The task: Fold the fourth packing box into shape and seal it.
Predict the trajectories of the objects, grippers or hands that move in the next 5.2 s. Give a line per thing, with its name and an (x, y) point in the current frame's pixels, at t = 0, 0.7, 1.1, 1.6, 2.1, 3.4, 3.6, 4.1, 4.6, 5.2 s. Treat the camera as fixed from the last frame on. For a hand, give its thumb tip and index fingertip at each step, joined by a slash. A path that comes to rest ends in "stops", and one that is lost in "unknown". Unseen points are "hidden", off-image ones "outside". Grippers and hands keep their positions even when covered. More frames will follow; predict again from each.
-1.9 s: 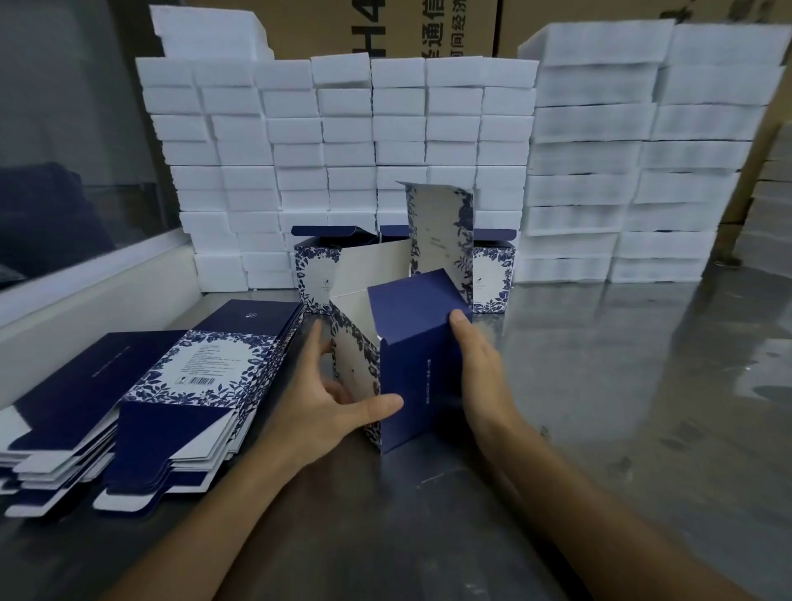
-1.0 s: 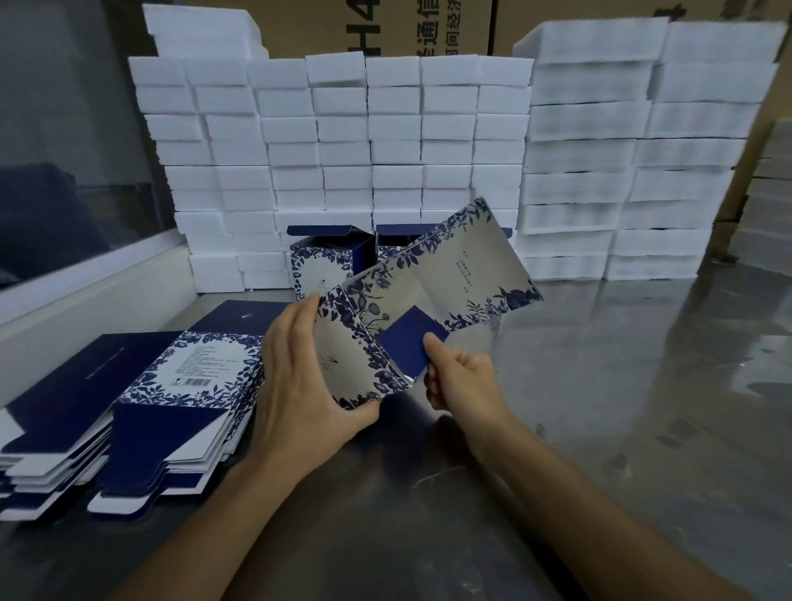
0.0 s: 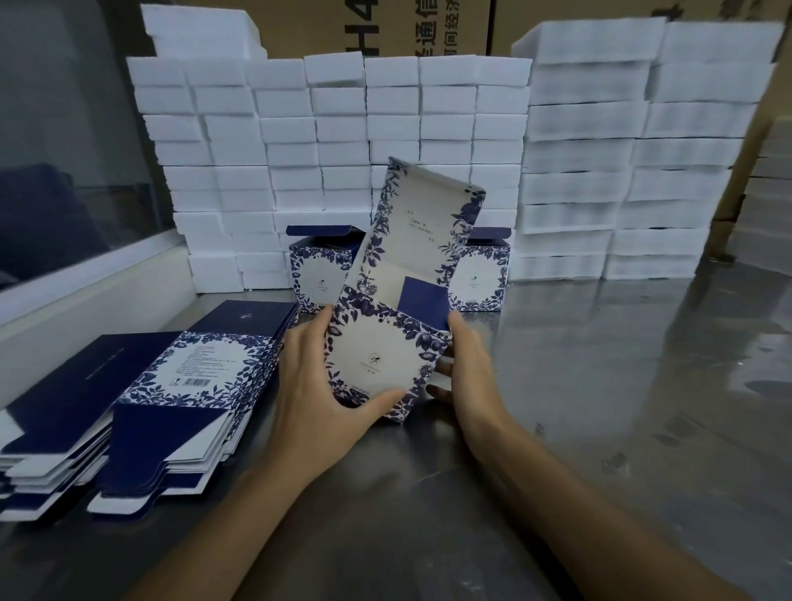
navy and white floral packing box: (390, 335) (394, 341) (380, 341) (381, 341) (372, 342) (382, 362) (366, 350) (372, 342) (388, 329) (352, 309)
left hand: (400, 394)/(334, 305) (323, 320)/(328, 321) (352, 334)/(332, 333) (331, 333)/(325, 388) (305, 329)/(292, 372) (314, 312)/(335, 314) (288, 297)/(343, 305) (323, 318)/(343, 311) (351, 340)/(376, 335) (366, 346)/(328, 381)
right hand: (447, 311)/(424, 329) (441, 302)/(429, 304) (424, 300)/(420, 298) (425, 303)/(428, 298) (427, 309)/(422, 304) (433, 314)/(397, 324) (427, 316)/(434, 313) (432, 294)/(395, 306) (453, 295)/(432, 306) (377, 344)/(376, 383)

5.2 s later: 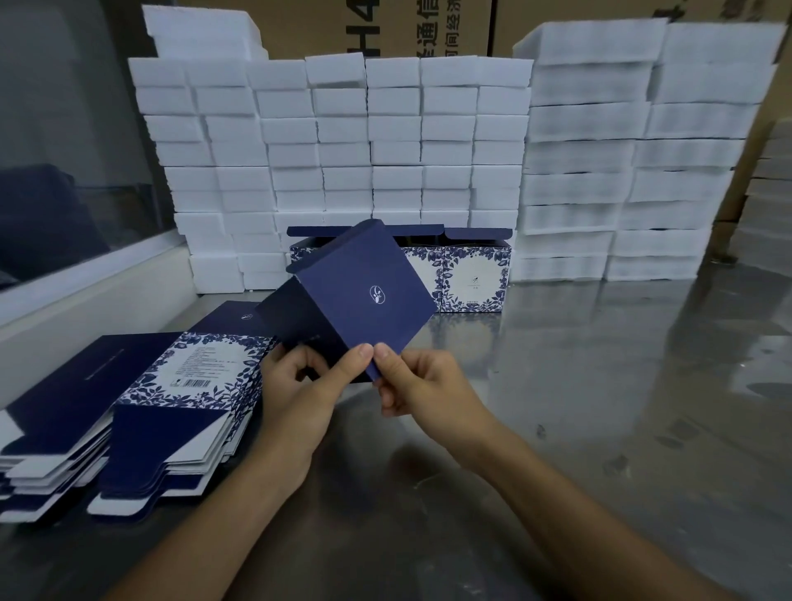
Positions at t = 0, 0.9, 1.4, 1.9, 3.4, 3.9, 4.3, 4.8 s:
navy and white floral packing box: (353, 310) (363, 313) (370, 318) (367, 320) (392, 367) (392, 365) (394, 362) (388, 359)
left hand: (366, 347)/(328, 382) (368, 354)/(342, 371) (361, 362)/(354, 363) (311, 326)/(325, 323) (379, 363)/(365, 314) (362, 338)/(370, 321) (354, 335)/(362, 321) (342, 332)/(352, 314)
right hand: (377, 345)/(376, 384) (418, 322)/(415, 377) (452, 319)/(453, 370) (415, 340)/(458, 283) (392, 322)/(388, 313) (382, 331)/(380, 325) (414, 326)/(415, 318) (429, 322)/(421, 313)

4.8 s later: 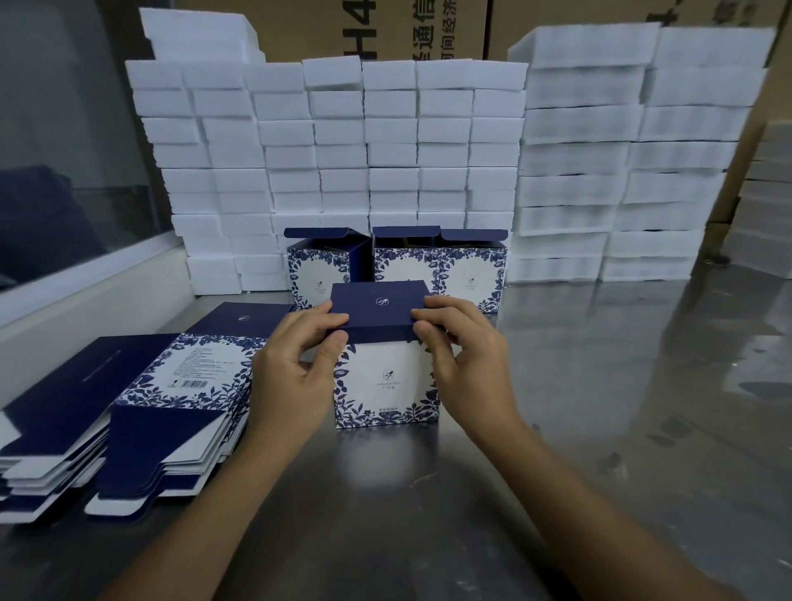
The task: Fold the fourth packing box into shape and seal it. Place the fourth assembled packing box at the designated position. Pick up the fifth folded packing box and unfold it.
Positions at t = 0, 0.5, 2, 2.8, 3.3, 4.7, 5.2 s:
navy and white floral packing box: (384, 359) (368, 354) (583, 301) (533, 273) stops
left hand: (338, 333)/(348, 315) (301, 340)/(324, 344) (363, 370)/(360, 354) (369, 337)/(349, 298) (378, 332)/(365, 301) (243, 363)/(209, 363) (241, 368)/(231, 359)
right hand: (425, 322)/(416, 314) (394, 368)/(406, 343) (527, 326)/(640, 308) (495, 307)/(549, 277) (486, 320)/(498, 296) (448, 368)/(449, 365) (448, 367)/(448, 366)

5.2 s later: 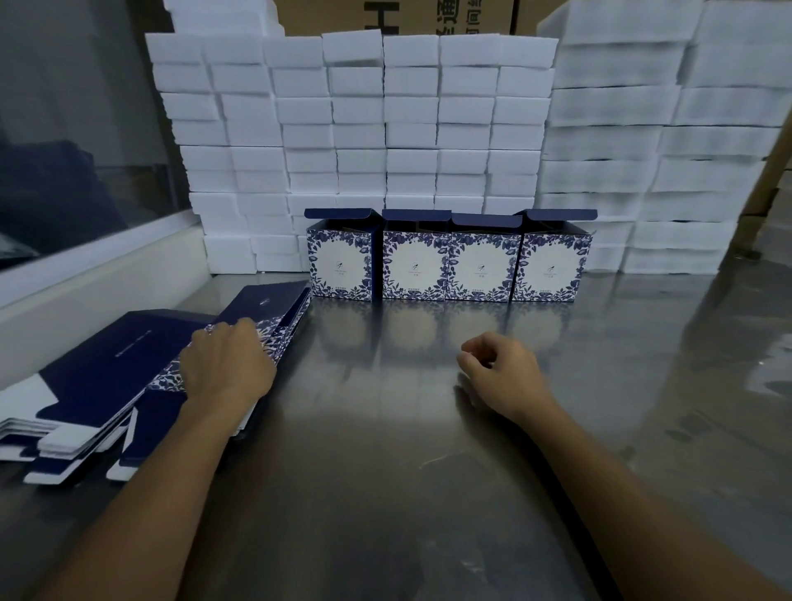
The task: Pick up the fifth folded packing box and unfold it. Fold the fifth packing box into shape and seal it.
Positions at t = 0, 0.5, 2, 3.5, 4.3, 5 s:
navy and white floral packing box: (220, 353) (285, 269) (423, 339) (414, 304) (396, 315) (406, 309)
left hand: (255, 346)/(245, 336) (334, 316)/(369, 290) (365, 324)/(377, 336) (390, 333)/(346, 288) (326, 303)/(341, 313) (361, 310)/(358, 341)
right hand: (461, 353)/(461, 352) (432, 340)/(431, 352) (516, 291)/(476, 301) (467, 316)/(457, 292) (492, 334)/(464, 308) (425, 341)/(448, 302)

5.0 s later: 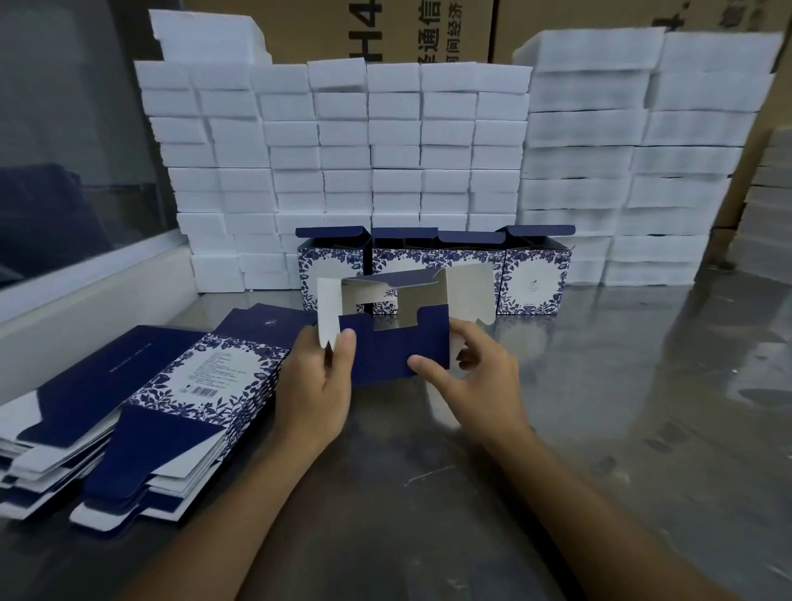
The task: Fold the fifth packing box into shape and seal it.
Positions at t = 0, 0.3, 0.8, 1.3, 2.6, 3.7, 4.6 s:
navy and white floral packing box: (391, 326) (389, 318) (394, 300) (401, 312) (405, 333) (391, 342) (395, 340)
left hand: (346, 328)/(344, 359) (348, 330)/(354, 381) (368, 349)/(381, 365) (375, 347)/(389, 375) (381, 349)/(352, 299) (358, 316)/(349, 330) (364, 319)/(354, 329)
right hand: (410, 358)/(432, 318) (429, 341)/(458, 362) (398, 357)/(414, 396) (435, 339)/(440, 382) (466, 324)/(459, 284) (441, 332)/(440, 333) (428, 354)/(439, 367)

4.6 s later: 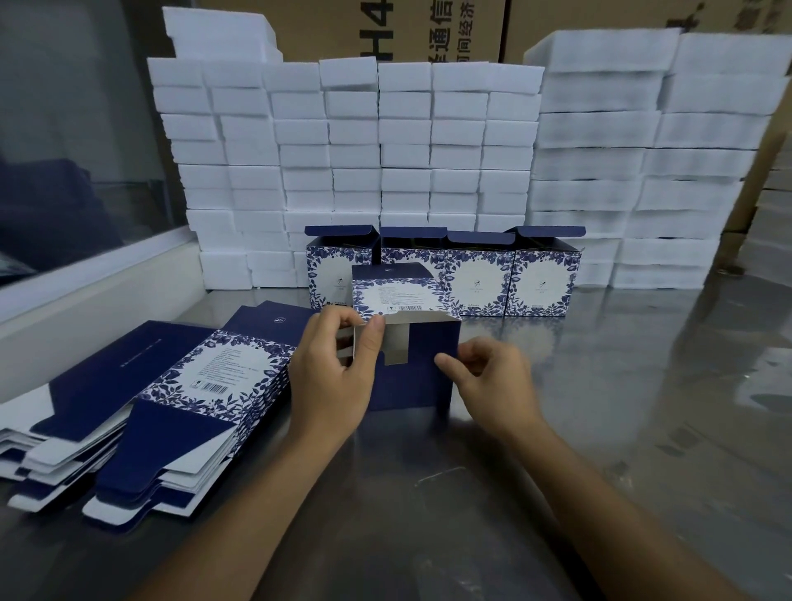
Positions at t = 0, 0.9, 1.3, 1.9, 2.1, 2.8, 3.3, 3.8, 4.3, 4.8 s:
left hand: (377, 318)/(366, 328) (381, 327)/(367, 328) (398, 335)/(382, 297) (370, 333)/(361, 359) (376, 336)/(360, 363) (390, 369)/(364, 395) (385, 366)/(374, 374) (368, 333)/(378, 320) (374, 333)/(382, 326) (375, 331)/(376, 330)
right hand: (437, 354)/(449, 368) (448, 330)/(437, 306) (462, 314)/(459, 336) (460, 314)/(456, 338) (458, 313)/(455, 336) (466, 311)/(458, 333) (478, 308)/(462, 335) (454, 337)/(446, 331) (396, 333)/(391, 330) (430, 327)/(433, 334)

